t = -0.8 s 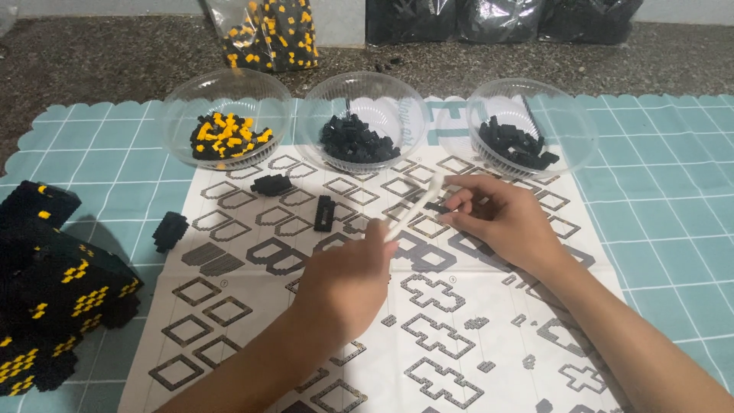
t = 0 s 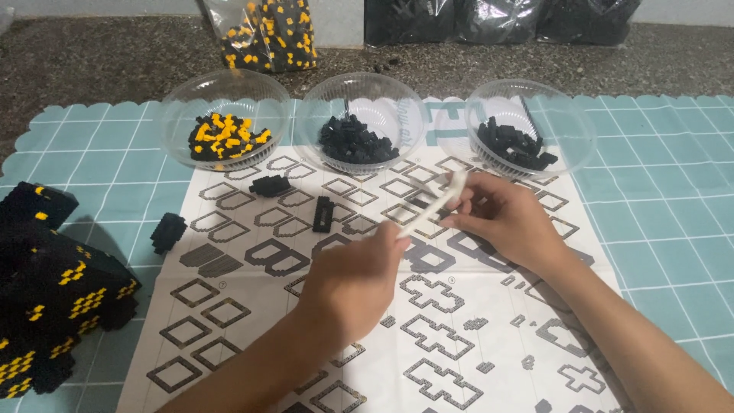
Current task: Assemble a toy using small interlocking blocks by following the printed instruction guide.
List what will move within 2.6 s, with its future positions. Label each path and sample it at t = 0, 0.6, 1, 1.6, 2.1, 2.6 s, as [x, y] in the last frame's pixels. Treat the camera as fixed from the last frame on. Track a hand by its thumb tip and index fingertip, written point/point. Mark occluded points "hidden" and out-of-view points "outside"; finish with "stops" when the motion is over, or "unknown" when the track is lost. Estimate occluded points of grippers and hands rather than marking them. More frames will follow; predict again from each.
white plastic toy hammer: [429, 211] [422, 206] [400, 198] hidden hidden [389, 221]
small black block assembly: [452, 204] [446, 207] [430, 229] [429, 232] [424, 223] [432, 222]
left hand: [404, 239]/[386, 258] [389, 236]/[388, 232] [377, 219]/[368, 222] [427, 253]/[415, 217] [418, 244]/[404, 211] [276, 143]/[240, 113]
right hand: [444, 223]/[441, 194] [446, 226]/[449, 186] [451, 238]/[441, 168] [446, 237]/[437, 177] [450, 215]/[435, 192] [440, 211]/[429, 199]

